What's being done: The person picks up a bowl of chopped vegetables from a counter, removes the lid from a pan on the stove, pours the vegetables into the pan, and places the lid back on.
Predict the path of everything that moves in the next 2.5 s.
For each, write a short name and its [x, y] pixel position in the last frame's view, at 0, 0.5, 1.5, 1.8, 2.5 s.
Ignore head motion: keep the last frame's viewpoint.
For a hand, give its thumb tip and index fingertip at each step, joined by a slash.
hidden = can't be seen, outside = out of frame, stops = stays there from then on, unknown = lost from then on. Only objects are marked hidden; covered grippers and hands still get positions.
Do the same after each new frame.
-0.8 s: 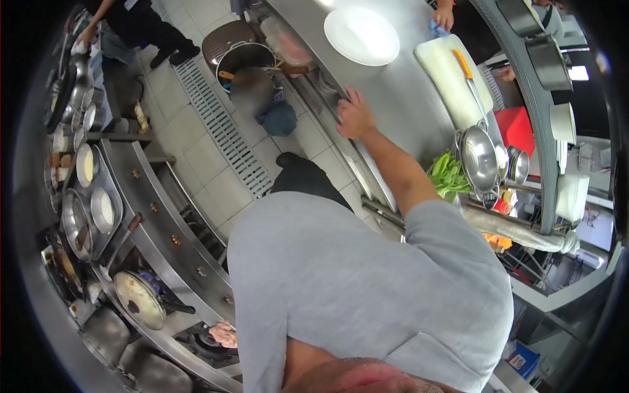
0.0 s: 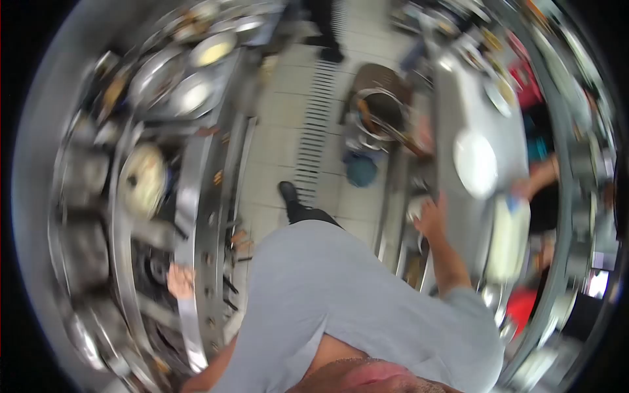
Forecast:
left hand: [253, 278]/[265, 261] [267, 320]/[290, 312] [267, 323]/[291, 321] [254, 314]/[250, 297] [199, 216]/[189, 191]
right hand: [415, 216]/[425, 205] [412, 218]/[420, 209] [414, 218]/[421, 210] [412, 218]/[420, 209] [192, 50]/[194, 52]

